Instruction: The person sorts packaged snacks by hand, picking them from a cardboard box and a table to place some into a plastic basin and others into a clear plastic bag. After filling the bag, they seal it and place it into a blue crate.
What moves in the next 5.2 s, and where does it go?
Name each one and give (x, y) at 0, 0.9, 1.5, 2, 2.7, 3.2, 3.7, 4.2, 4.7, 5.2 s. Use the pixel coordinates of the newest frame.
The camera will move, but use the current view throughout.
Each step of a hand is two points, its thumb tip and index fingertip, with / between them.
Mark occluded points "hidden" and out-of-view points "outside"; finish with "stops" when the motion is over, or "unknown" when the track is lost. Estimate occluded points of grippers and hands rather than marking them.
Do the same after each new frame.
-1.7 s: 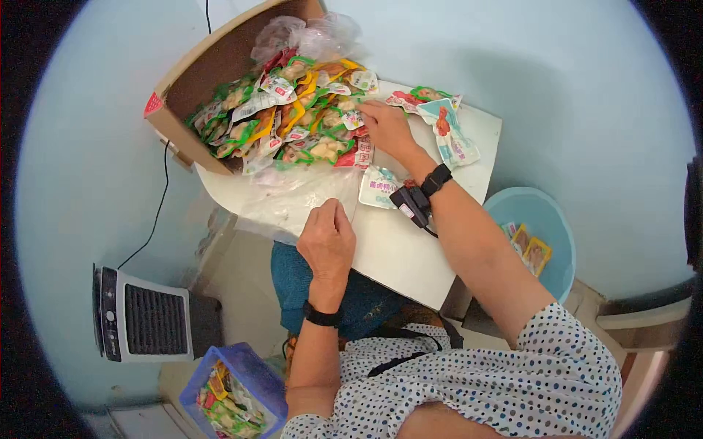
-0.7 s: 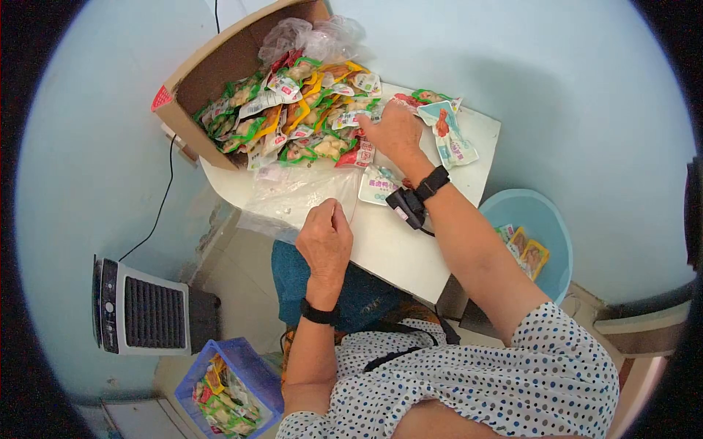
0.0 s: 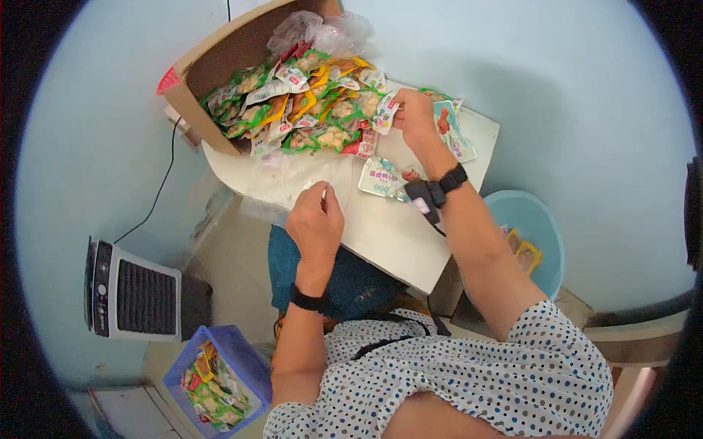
clear zip bag: (297, 189) (301, 189) (298, 203) (304, 196) (304, 195) (304, 194) (308, 191) (313, 194) stops
green-edged snack packet: (379, 109) (360, 204) (365, 224) (308, 202) (307, 202) (301, 203) (303, 202) stops
green-edged snack packet: (345, 110) (345, 110) (345, 110) (345, 110) (345, 110) (345, 110) (345, 110) (342, 113) (374, 153) (389, 150)
left hand: (329, 189)/(324, 184) (336, 190)/(330, 185) (351, 199)/(347, 195) (360, 197)/(356, 188) (366, 200)/(363, 192) (357, 202)/(355, 193) (371, 212)/(362, 195) (344, 222)/(342, 221) (346, 217)/(341, 218) (348, 216)/(340, 214)
right hand: (395, 96)/(389, 98) (376, 195)/(373, 186) (356, 213)/(346, 198) (346, 193)/(339, 192) (330, 201)/(325, 203) (344, 213)/(341, 210) (373, 116)/(374, 109) (356, 131)/(346, 118) (387, 163)/(382, 152) (384, 157)/(397, 128)

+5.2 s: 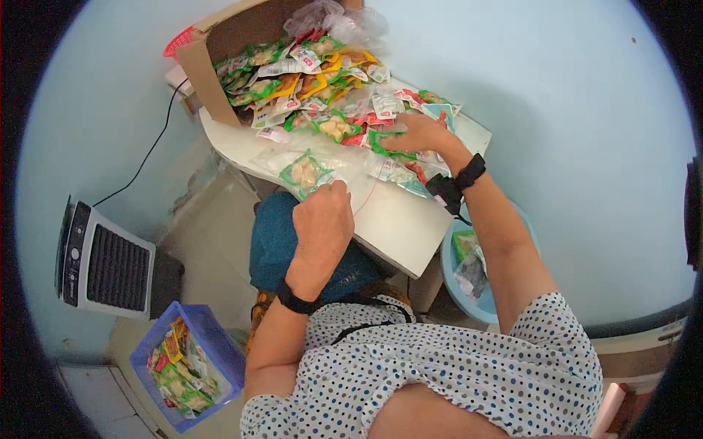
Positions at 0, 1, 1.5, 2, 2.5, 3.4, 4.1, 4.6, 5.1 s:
green-edged snack packet: (390, 143) (430, 173) (363, 178) (332, 154) (328, 154) (330, 155) (326, 157) stops
green-edged snack packet: (335, 127) (335, 127) (335, 127) (335, 127) (335, 127) (331, 128) (340, 129) (347, 119) (402, 118)
left hand: (347, 197)/(340, 194) (355, 188)/(352, 186) (357, 185)/(356, 171) (357, 188)/(359, 169) (355, 185)/(354, 172) (360, 198)/(353, 192) (359, 198)/(352, 195) (355, 197)/(350, 194) (355, 193)/(348, 195)
right hand: (386, 148)/(400, 124) (444, 161)/(441, 154) (383, 176)/(373, 166) (352, 152)/(345, 147) (357, 167)/(352, 165) (335, 138)/(328, 109) (334, 137)/(334, 114) (350, 114)/(350, 71) (412, 114)/(420, 124)

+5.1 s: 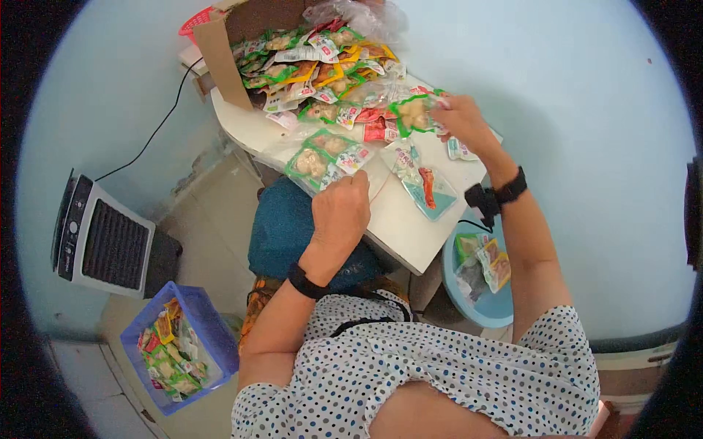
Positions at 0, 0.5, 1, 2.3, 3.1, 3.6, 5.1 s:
green-edged snack packet: (315, 168) (313, 168) (309, 166) (297, 163) (298, 155) (297, 155) (308, 158)
green-edged snack packet: (420, 113) (402, 185) (382, 203) hidden hidden hidden hidden
green-edged snack packet: (328, 113) (328, 113) (328, 113) (328, 113) (329, 113) (319, 113) (412, 194)
left hand: (365, 185)/(358, 186) (361, 180)/(357, 182) (358, 170)/(353, 172) (353, 165)/(349, 161) (360, 172)/(360, 168) (359, 171)/(358, 167) (368, 164)/(365, 158)
right hand: (429, 111)/(435, 122) (416, 190)/(408, 187) (385, 212)/(373, 201) (339, 182)/(333, 185) (362, 126)/(339, 107) (353, 124)/(329, 108) (430, 194)/(419, 195)

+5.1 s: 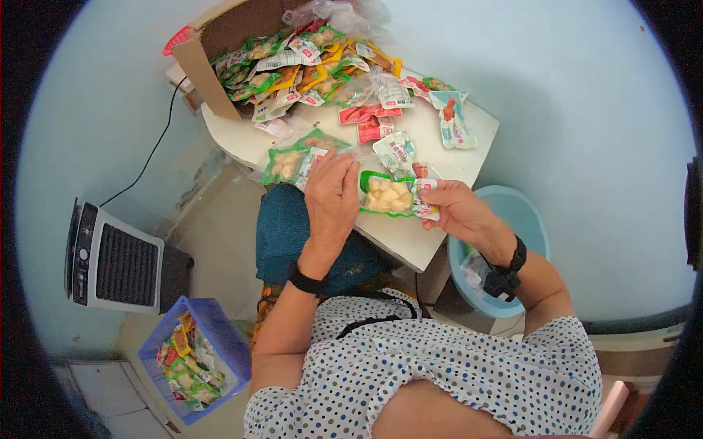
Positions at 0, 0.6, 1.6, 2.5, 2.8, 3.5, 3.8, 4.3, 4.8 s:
clear zip bag: (321, 165) (321, 165) (339, 176) (348, 183) (348, 179) (344, 176) (342, 175) (346, 176) (348, 176)
green-edged snack packet: (293, 167) (291, 166) (311, 177) (294, 175) (297, 176) (307, 179) (312, 182) (314, 176) (314, 174)
green-edged snack packet: (322, 145) (319, 143) (331, 149) (330, 149) (327, 149) (329, 152) (334, 153) (335, 149) (340, 146)
green-edged snack packet: (398, 195) (373, 173) (367, 168) (379, 171) (380, 171) (383, 169) (384, 171) (362, 166) (357, 161)
left hand: (355, 166)/(351, 160) (363, 171)/(359, 161) (394, 195)/(394, 182) (346, 170)/(339, 163) (378, 188)/(363, 172) (395, 194)/(388, 171) (387, 188)/(392, 176) (404, 193)/(409, 178) (407, 197)/(412, 180)
right hand: (424, 190)/(413, 192) (383, 172)/(375, 167) (393, 178)/(392, 166) (402, 176)/(398, 163) (400, 175)/(395, 164) (397, 175)/(390, 164) (397, 177)/(391, 164) (389, 173)/(385, 167) (393, 176)/(378, 174)

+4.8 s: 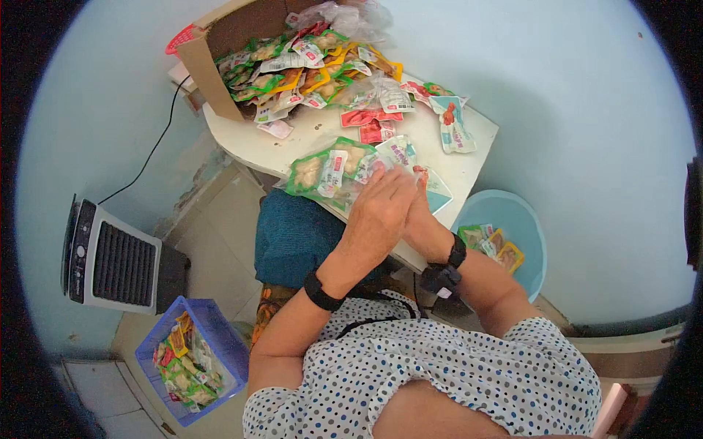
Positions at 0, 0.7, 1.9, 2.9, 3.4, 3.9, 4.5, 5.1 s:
clear zip bag: (349, 178) (363, 177) (364, 179) (355, 178) (338, 176) (287, 235) (295, 284) (290, 289)
green-edged snack packet: (315, 175) (337, 170) (336, 193) (316, 186) (309, 191) hidden hidden hidden
green-edged snack packet: (358, 162) (361, 159) (359, 161) (351, 158) (343, 165) hidden hidden hidden
left hand: (408, 199)/(413, 182) (332, 170)/(327, 153) (319, 180)/(318, 158) (374, 207)/(377, 183) (357, 215)/(359, 191) (246, 249)/(253, 240) (250, 287)/(255, 281) (235, 287)/(243, 282)
right hand: (395, 179)/(379, 176) (379, 172)/(376, 156) (373, 173)/(374, 175) (411, 155)/(417, 144) (388, 136)/(398, 133) (311, 173)/(313, 175) (326, 230)/(321, 233) (319, 269)/(305, 253)

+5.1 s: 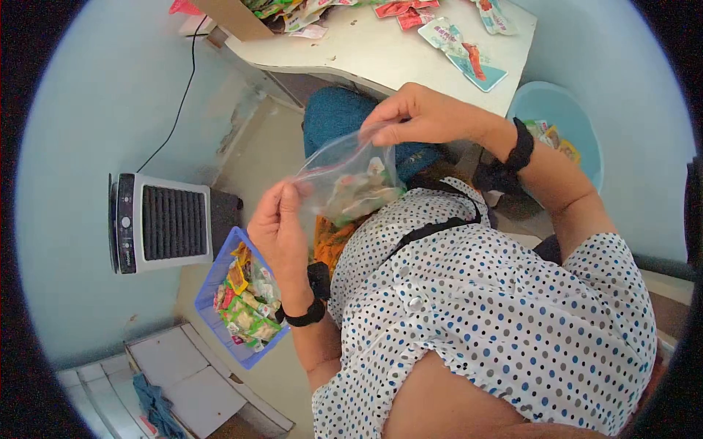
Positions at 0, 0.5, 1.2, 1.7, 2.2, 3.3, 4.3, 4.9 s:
clear zip bag: (349, 178) (347, 181) (356, 185) (365, 188) (354, 197) (346, 180) (348, 193) (355, 201)
left hand: (289, 185)/(297, 180) (272, 205)/(281, 200) (292, 202)/(283, 194) (344, 173)/(335, 170) (325, 192)/(317, 194) (325, 170)/(316, 165) (319, 204)/(306, 202) (324, 190)/(313, 193)
right hand: (380, 150)/(361, 139) (361, 130)/(361, 136) (379, 137)/(378, 141) (377, 151)/(375, 152) (362, 165)/(358, 165) (366, 153)/(363, 152) (360, 149)/(358, 152) (383, 216)/(369, 206)

